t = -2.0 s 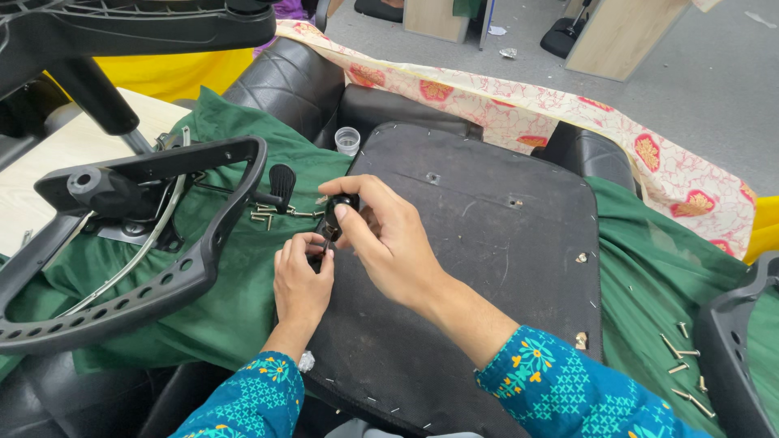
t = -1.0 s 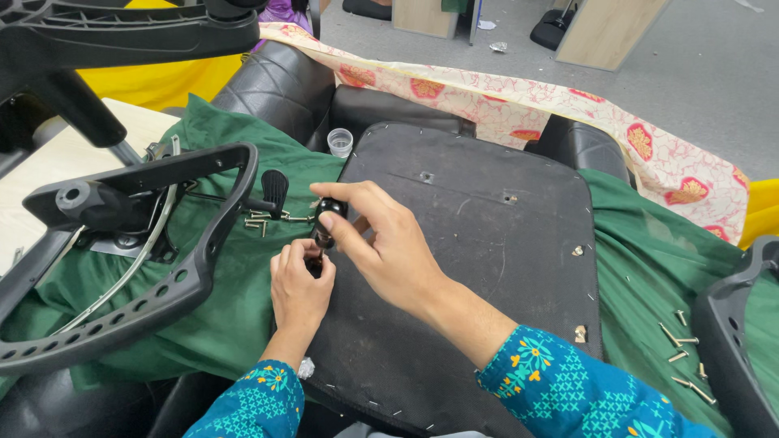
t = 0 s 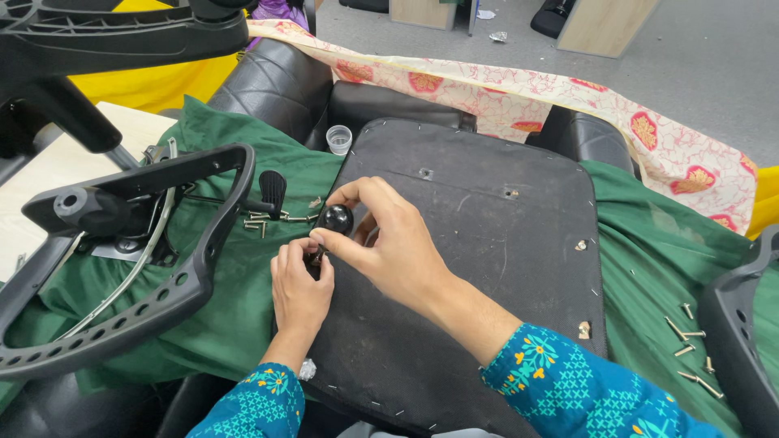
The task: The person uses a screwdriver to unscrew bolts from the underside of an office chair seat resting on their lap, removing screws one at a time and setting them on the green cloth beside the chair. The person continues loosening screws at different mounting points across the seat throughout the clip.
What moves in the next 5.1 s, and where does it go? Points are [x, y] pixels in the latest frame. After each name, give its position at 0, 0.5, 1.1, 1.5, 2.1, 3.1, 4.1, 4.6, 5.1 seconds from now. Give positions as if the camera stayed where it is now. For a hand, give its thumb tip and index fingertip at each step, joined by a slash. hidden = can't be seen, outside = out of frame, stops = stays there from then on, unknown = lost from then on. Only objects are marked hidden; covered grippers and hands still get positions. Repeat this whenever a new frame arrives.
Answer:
black-handled screwdriver: [332, 225] [357, 239] [448, 228] [461, 242] [474, 251] stops
right hand: [320, 237]/[334, 206] [329, 245]/[350, 226] [472, 242]/[464, 215] [464, 273]/[461, 256] [468, 277]/[466, 273] stops

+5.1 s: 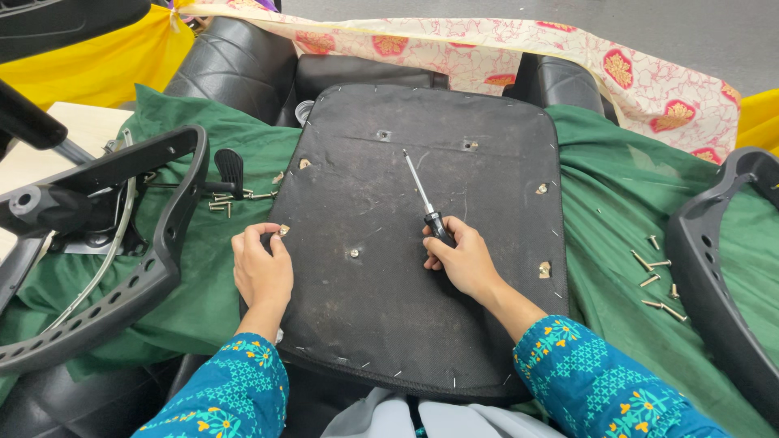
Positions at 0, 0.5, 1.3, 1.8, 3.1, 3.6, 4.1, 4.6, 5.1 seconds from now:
black-handled screwdriver: [430, 211] [430, 211] [430, 212] [429, 211] [431, 212] [429, 211] [429, 213] [449, 210] [540, 229]
black chair seat: [424, 227] [424, 227] [424, 227] [424, 227] [424, 227] [424, 227] [424, 227] [422, 224] [410, 217]
left hand: [276, 236]/[273, 231] [285, 229]/[271, 233] [291, 230]/[269, 235] [283, 232]/[276, 233] [279, 229]/[271, 232] [273, 233]/[270, 226] [262, 274]/[262, 244] [275, 273]/[263, 243] [442, 295]/[392, 239]
right hand: [428, 239]/[424, 235] [427, 240]/[425, 235] [427, 241]/[425, 235] [427, 241]/[425, 236] [428, 241]/[426, 237] [427, 240]/[425, 236] [426, 241]/[425, 237] [443, 236]/[440, 234] [524, 246]/[522, 239]

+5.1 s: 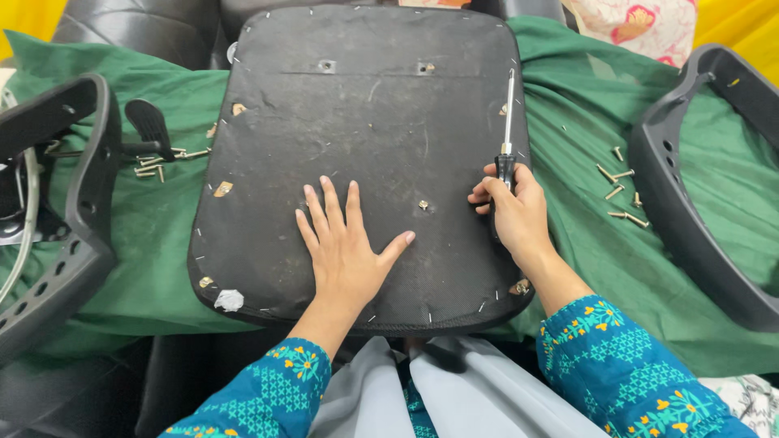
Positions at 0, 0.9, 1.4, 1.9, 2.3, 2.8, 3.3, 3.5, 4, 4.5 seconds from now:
black-handled screwdriver: [505, 156] [613, 150] [605, 116] [477, 87] [461, 77] [447, 53] [442, 39] [445, 37] [449, 33] [443, 36]
long silver bolt: [606, 173] [606, 173] [595, 120] [465, 98] [448, 83] [433, 53] [427, 45] stops
left hand: [410, 236]/[349, 183] [433, 195]/[384, 145] [408, 195]/[366, 147] [358, 177]/[316, 138] [338, 158]/[296, 132] [321, 146]/[275, 113] [311, 129]/[278, 110] stops
right hand: [490, 176]/[488, 169] [600, 176]/[622, 168] [584, 130]/[589, 128] [464, 102]/[463, 105] [449, 94]/[448, 96] [434, 68]/[431, 70] [428, 52]/[427, 60] [431, 50]/[429, 59] [435, 45]/[432, 56] [429, 49]/[427, 59]

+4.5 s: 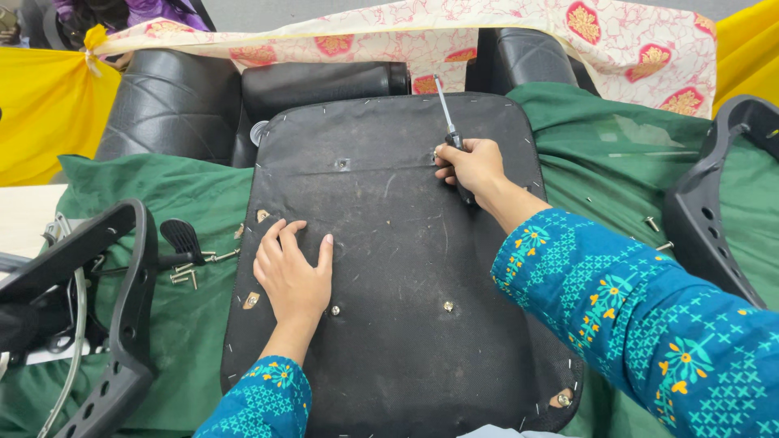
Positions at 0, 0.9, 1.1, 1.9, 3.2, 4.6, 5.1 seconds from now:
black-handled screwdriver: [453, 135] [451, 138] [450, 137] [476, 169] [495, 114] [471, 127] [467, 123]
left hand: [328, 239]/[300, 223] [327, 241]/[299, 226] [327, 242]/[299, 226] [326, 246]/[300, 231] [331, 268]/[302, 241] unknown
right hand: [440, 149]/[440, 156] [438, 148]/[441, 160] [437, 149]/[441, 162] [464, 169]/[460, 185] [493, 104]/[527, 69] [463, 107]/[489, 74] [455, 94]/[486, 69]

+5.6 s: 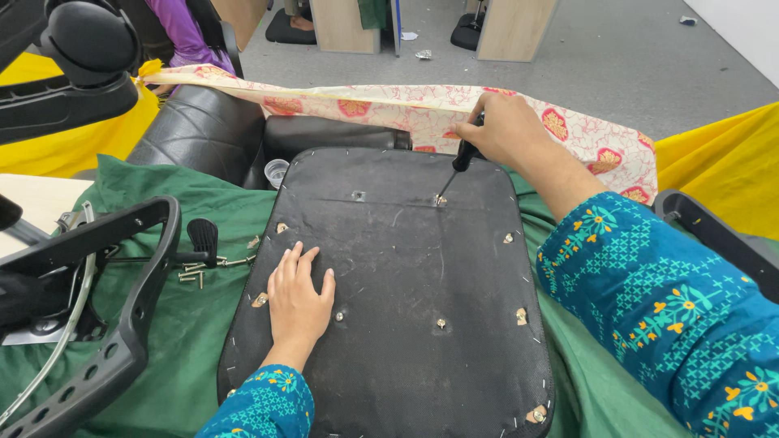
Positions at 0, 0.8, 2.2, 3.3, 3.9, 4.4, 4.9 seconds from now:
left hand: [329, 271]/[312, 247] [328, 270]/[312, 248] [328, 273]/[312, 250] [323, 271]/[292, 250] unknown
right hand: [455, 127]/[477, 127] [450, 114]/[462, 103] [467, 110]/[463, 85] [464, 114]/[466, 91] [457, 114]/[459, 94] [455, 110]/[450, 91] [448, 111]/[446, 100]

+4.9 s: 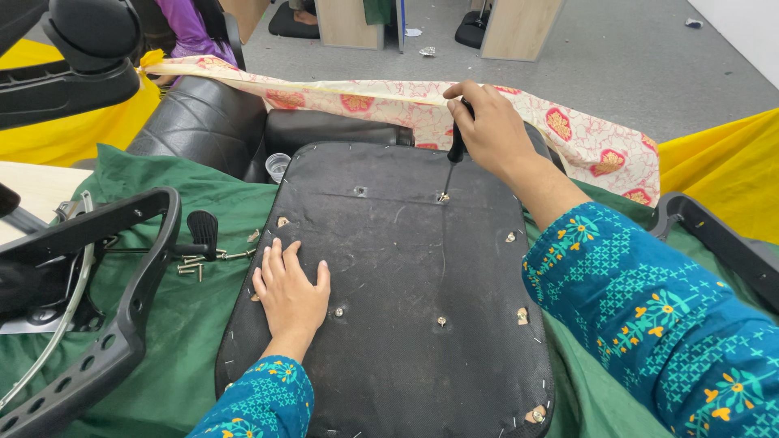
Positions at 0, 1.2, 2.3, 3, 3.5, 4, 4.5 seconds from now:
right hand: [455, 106]/[453, 94] [455, 103]/[455, 84] [473, 97]/[466, 81] [463, 99]/[459, 82] [463, 103]/[459, 91] [459, 106]/[451, 87] [459, 109]/[462, 98]

